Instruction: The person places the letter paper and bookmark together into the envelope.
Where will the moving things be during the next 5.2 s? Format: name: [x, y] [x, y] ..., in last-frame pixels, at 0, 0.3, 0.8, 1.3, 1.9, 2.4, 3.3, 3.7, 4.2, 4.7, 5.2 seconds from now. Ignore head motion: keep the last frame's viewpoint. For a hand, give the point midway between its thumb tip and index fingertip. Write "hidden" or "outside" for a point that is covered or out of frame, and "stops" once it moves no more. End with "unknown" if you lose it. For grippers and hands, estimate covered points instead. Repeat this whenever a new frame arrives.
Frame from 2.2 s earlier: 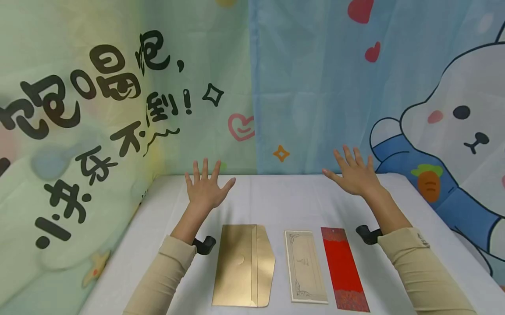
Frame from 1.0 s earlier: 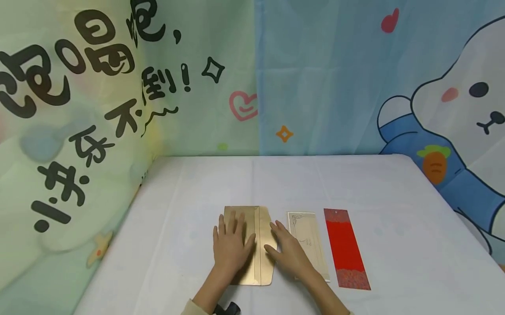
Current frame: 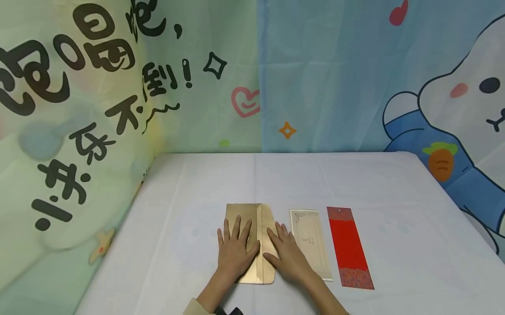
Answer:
right hand: [276, 237] [276, 232] [276, 232] [275, 231] [275, 232] [275, 233] [273, 235] [276, 234] [319, 231] stops

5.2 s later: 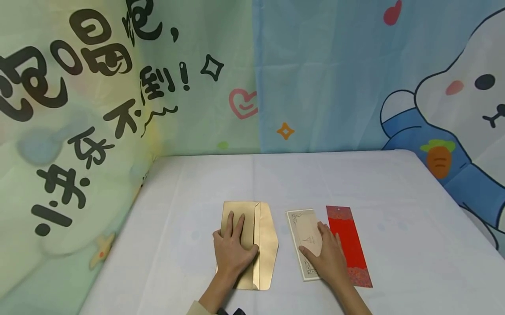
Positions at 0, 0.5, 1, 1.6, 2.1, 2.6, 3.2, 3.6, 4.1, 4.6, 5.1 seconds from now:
cream folded letter paper: [307, 243] [307, 243] [306, 243] [306, 242] [306, 243] [304, 246] [277, 241] [269, 244] [263, 247] stops
right hand: [318, 232] [313, 234] [314, 224] [312, 223] [311, 224] [314, 230] [293, 228] [283, 232] [274, 236] [275, 236] [271, 237]

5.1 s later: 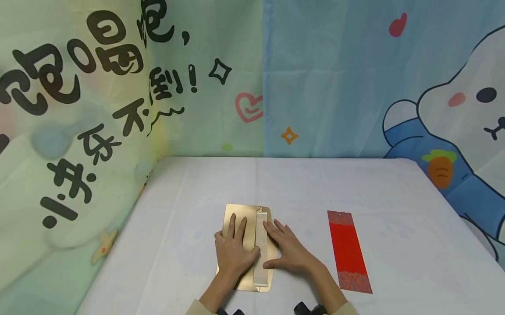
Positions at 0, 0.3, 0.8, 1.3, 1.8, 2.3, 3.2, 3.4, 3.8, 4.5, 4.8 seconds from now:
red bookmark: [348, 250] [348, 250] [348, 250] [348, 250] [348, 250] [348, 250] [348, 250] [348, 250] [346, 247] [345, 250] [335, 255]

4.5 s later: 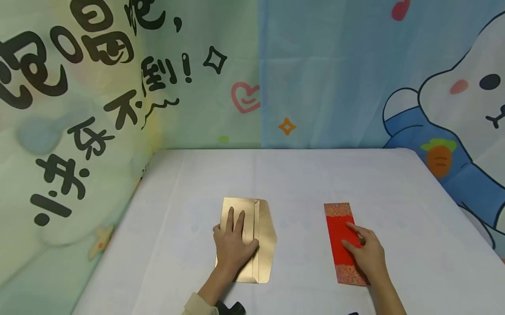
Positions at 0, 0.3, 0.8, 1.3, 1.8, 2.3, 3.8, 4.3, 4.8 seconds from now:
red bookmark: [344, 242] [334, 248] [297, 242] [280, 231] [270, 237] [266, 240] [258, 239] stops
right hand: [351, 229] [346, 235] [318, 231] [298, 222] [288, 229] [283, 232] [270, 234] [268, 234] [266, 233]

